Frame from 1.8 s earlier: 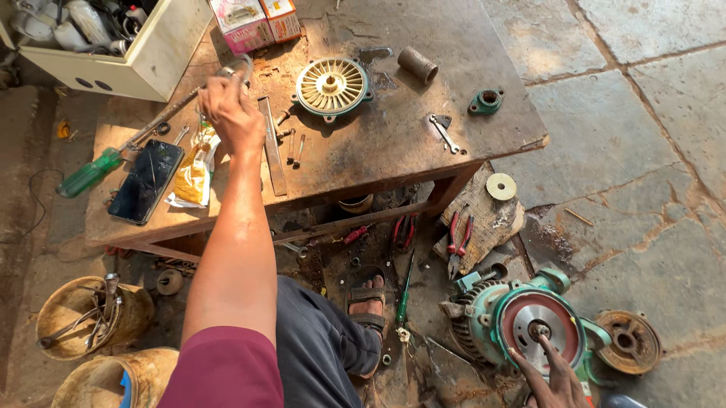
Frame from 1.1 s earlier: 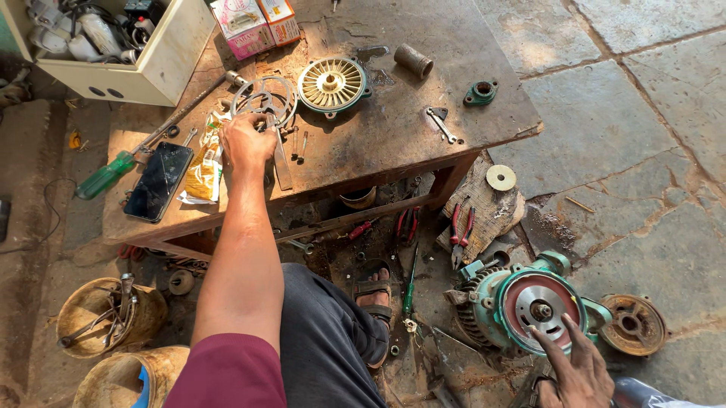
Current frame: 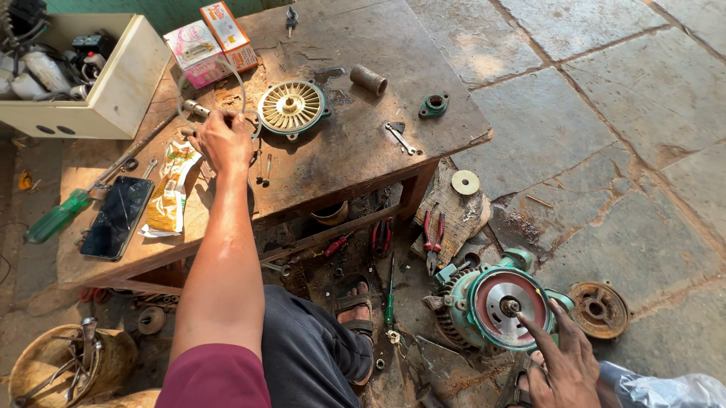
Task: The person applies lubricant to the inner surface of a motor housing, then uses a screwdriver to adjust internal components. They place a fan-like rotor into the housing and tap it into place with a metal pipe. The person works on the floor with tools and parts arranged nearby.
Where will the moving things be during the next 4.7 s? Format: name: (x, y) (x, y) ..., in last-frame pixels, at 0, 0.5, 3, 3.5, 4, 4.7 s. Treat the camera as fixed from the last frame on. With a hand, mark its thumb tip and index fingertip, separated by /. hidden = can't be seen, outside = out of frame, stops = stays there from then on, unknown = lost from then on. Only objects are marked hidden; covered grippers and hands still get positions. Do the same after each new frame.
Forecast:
dark spoked ring gasket: (218, 104) (229, 133) (404, 71) stops
short metal pipe: (369, 79) (369, 79) (381, 56) (408, 61) hidden hidden
left hand: (241, 119)/(233, 118) (239, 142)/(236, 132) (390, 70)/(370, 46) (414, 76)/(395, 49) (419, 156)/(417, 120) (450, 268)/(449, 246)

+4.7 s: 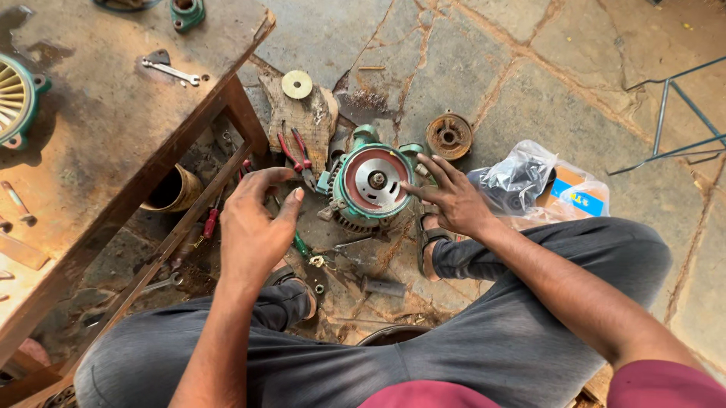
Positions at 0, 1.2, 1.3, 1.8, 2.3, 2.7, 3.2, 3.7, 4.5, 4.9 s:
slim green-handled screwdriver: (295, 236) (295, 236) (295, 236) (295, 236) (295, 236) (295, 236) (295, 236) (295, 236) (288, 226) (286, 204)
left hand: (298, 195)/(285, 175) (301, 191)/(295, 176) (301, 191)/(294, 176) (301, 192)/(294, 177) (298, 192)/(291, 178) (293, 190)/(288, 177) (293, 191)/(288, 178) (290, 187)/(284, 175) (307, 231)/(291, 233) (300, 213)/(276, 215)
right hand: (432, 206)/(408, 186) (422, 169)/(383, 156) (421, 171)/(387, 158) (439, 170)/(406, 165) (432, 190)/(410, 177) (430, 216)/(400, 207) (402, 245)/(364, 228) (410, 244)/(377, 223) (466, 152)/(461, 106) (436, 132)/(433, 89)

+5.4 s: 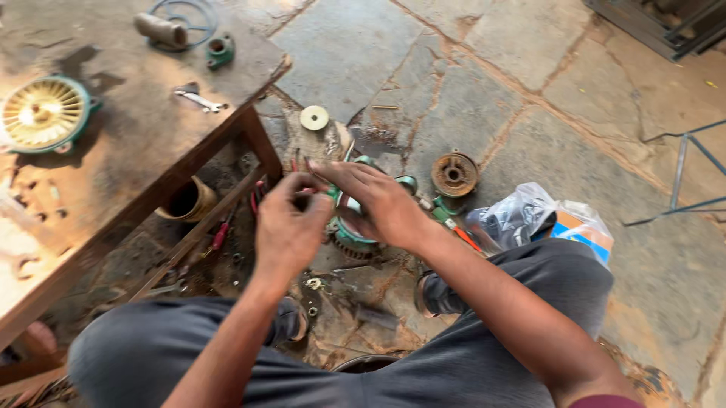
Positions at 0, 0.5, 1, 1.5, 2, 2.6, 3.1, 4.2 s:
slim green-handled screwdriver: (338, 185) (394, 149) (385, 135) (393, 133) (438, 152) (462, 168) (387, 185) (408, 248)
left hand: (320, 195)/(321, 191) (350, 203)/(340, 195) (355, 199)/(349, 192) (356, 200)/(349, 194) (356, 200)/(349, 194) (353, 198)/(346, 193) (345, 201)/(344, 190) (353, 207)/(341, 189)
right hand: (352, 213)/(327, 164) (400, 149)/(421, 109) (388, 137)/(409, 96) (399, 130)/(419, 100) (442, 149)/(476, 135) (464, 166)/(498, 147) (384, 194)/(392, 176) (419, 266)/(418, 243)

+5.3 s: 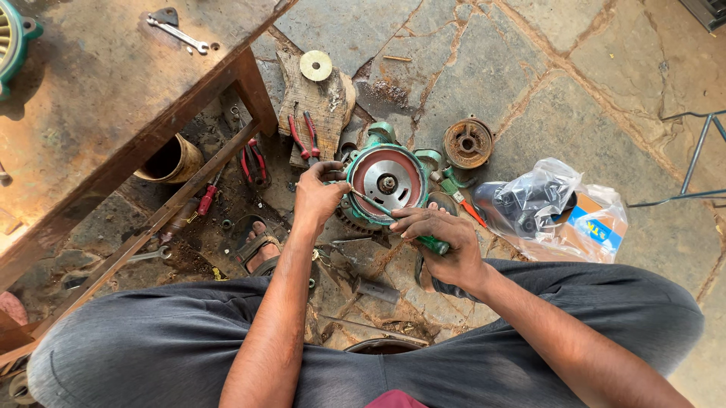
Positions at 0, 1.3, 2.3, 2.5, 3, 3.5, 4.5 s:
slim green-handled screwdriver: (400, 221) (394, 221) (403, 246) (414, 250) (430, 230) (416, 210) (420, 230)
right hand: (416, 243)/(406, 237) (407, 246)/(399, 245) (416, 270)/(412, 272) (423, 268)/(422, 276) (434, 245)/(432, 233) (406, 218)/(412, 200) (410, 242)/(413, 232)

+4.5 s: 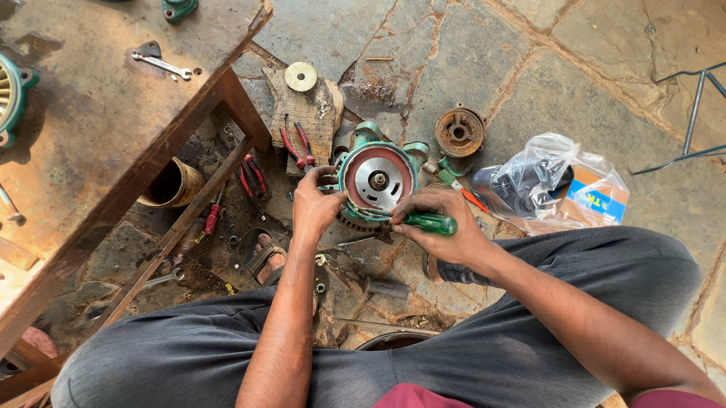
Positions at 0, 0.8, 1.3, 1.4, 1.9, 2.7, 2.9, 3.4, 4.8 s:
slim green-handled screwdriver: (406, 219) (455, 198) (445, 176) (441, 173) (446, 160) (417, 93) (395, 90) (349, 110) (413, 105)
right hand: (398, 231)/(400, 222) (448, 211)/(441, 202) (443, 190)/(435, 170) (439, 184)/(432, 164) (445, 160)/(454, 131) (417, 98)/(413, 60) (397, 96)/(384, 57) (359, 112)/(329, 98) (413, 99)/(438, 75)

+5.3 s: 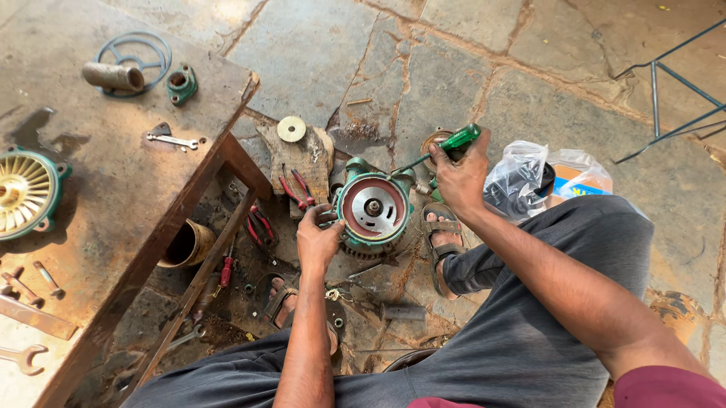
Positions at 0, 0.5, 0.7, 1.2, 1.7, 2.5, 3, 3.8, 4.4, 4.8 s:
slim green-handled screwdriver: (436, 153) (437, 166) (436, 160) (353, 199) (309, 191) (219, 189) (134, 208) (135, 194) (91, 209) (86, 202)
left hand: (341, 222)/(327, 207) (327, 218)/(315, 204) (332, 211)/(321, 196) (368, 224)/(371, 213) (336, 209)/(334, 201) (262, 202)/(260, 195) (185, 222)/(179, 214) (185, 208)/(181, 201) (123, 227)/(112, 236) (84, 211)/(57, 223)
right hand: (433, 144)/(460, 136) (432, 156)/(461, 140) (426, 152)/(455, 130) (374, 188)/(377, 154) (401, 243)/(353, 255) (390, 236)/(362, 227) (341, 258)/(342, 218) (374, 231)/(367, 196) (371, 230)/(364, 204) (368, 207)/(369, 186)

